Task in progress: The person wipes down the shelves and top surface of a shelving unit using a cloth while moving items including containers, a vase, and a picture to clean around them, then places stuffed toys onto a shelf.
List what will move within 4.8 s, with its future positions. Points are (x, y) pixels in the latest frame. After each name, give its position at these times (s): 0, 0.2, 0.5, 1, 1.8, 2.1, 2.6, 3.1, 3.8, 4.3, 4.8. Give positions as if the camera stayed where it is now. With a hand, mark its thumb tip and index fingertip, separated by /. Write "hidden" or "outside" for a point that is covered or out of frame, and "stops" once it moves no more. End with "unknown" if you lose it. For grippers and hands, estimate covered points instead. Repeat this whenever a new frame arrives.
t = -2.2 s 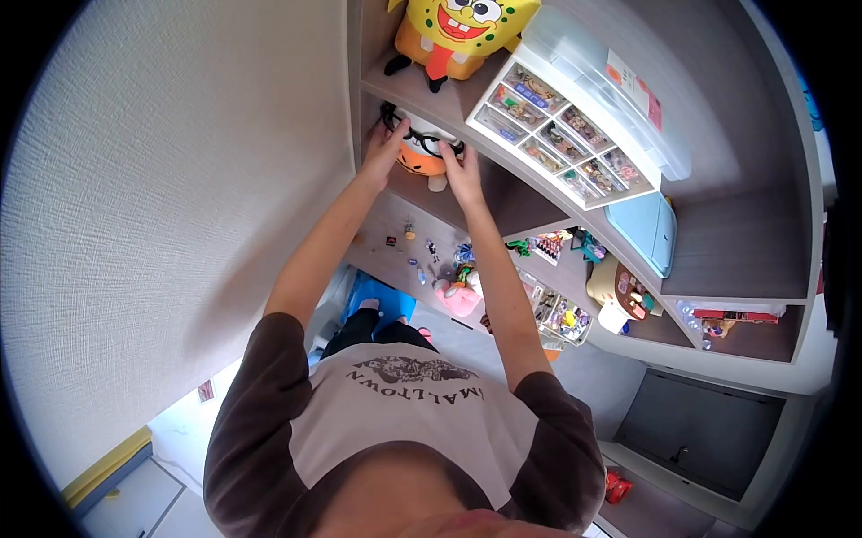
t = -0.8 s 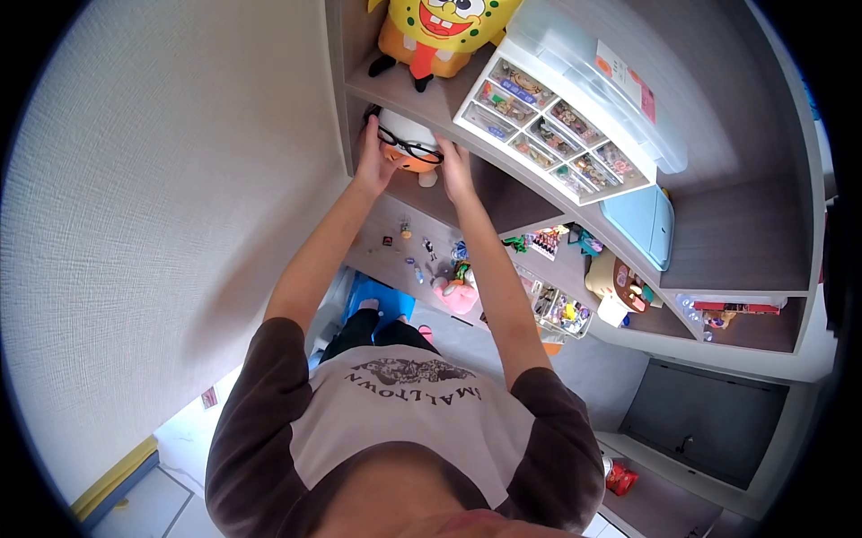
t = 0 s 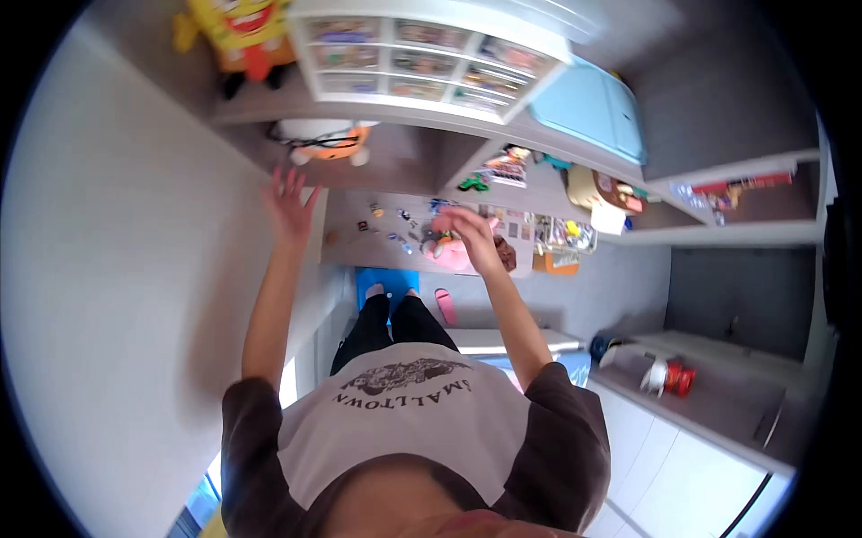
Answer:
pink plush bunny with carrot: (450, 250) (450, 250) (450, 250) (455, 242) (426, 289) (411, 220) (406, 196) (411, 176) (409, 159) (409, 154) (412, 149)
left hand: (263, 186)/(283, 167) (319, 234)/(328, 224) (397, 272)/(394, 261) (444, 245)/(442, 239) (425, 332)/(418, 288) (394, 275)/(375, 218) (390, 219)/(388, 180) (398, 207)/(384, 171) (401, 164)/(387, 135) (395, 173)/(376, 141) (400, 151)/(390, 130)
right hand: (455, 221)/(445, 205) (496, 264)/(490, 260) (466, 247)/(480, 251) (458, 240)/(473, 243) (455, 307)/(454, 271) (423, 243)/(431, 205) (417, 196)/(441, 136) (443, 144)/(443, 128) (422, 101)/(422, 103) (419, 79)/(419, 79) (424, 76)/(422, 73)

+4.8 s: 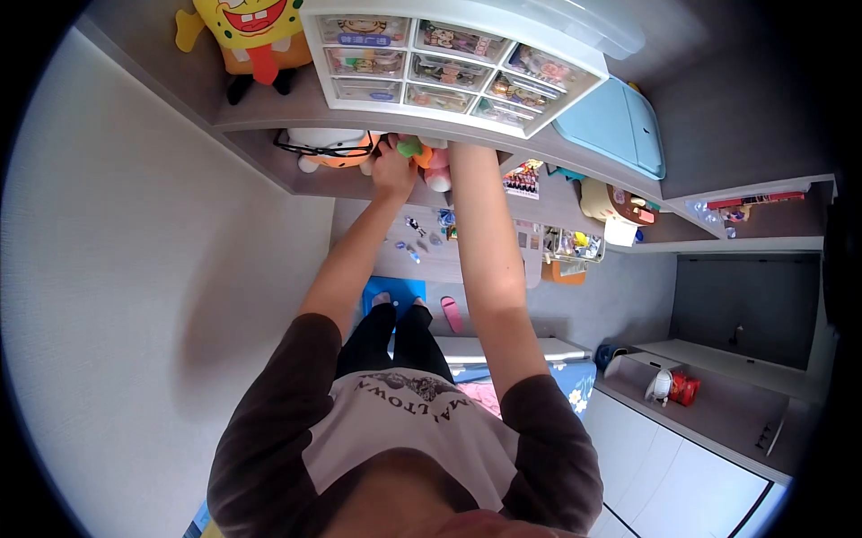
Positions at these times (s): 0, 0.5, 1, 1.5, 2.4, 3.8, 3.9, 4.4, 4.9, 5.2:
small blond figurine: (386, 218) (386, 218) (386, 218) (386, 218) hidden (398, 147) (397, 148) (398, 138) (395, 139) (388, 140)
left hand: (412, 160)/(402, 138) (412, 166)/(394, 141) (406, 174)/(393, 151) (374, 245)/(372, 225) (384, 220)/(384, 217) (409, 152)/(395, 142) (407, 153)/(395, 144) (410, 139)/(402, 136) (409, 139)/(399, 140) (407, 147)/(395, 147)
right hand: (440, 83)/(438, 80) (438, 154)/(454, 137) (434, 157)/(457, 127) (464, 256)/(459, 253) (454, 282)/(451, 279) (420, 181)/(423, 159) (420, 183)/(423, 158) (417, 175)/(420, 151) (418, 178)/(420, 154) (419, 185)/(421, 159)

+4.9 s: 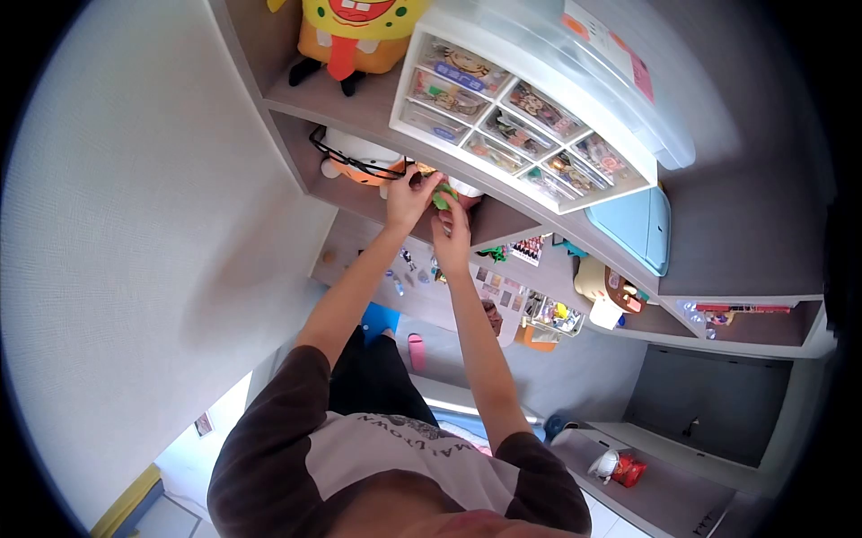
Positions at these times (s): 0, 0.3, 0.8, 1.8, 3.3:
small blond figurine: (424, 172) (417, 170) (425, 165) hidden (437, 160)
left hand: (440, 177)/(429, 174) (434, 183)/(422, 180) (434, 175)/(428, 172) (434, 187)/(431, 170) (286, 329)/(287, 329)
right hand: (436, 218)/(445, 195) (435, 224)/(445, 199) (433, 225)/(445, 201) (417, 160)/(419, 141) (398, 331)/(394, 322)

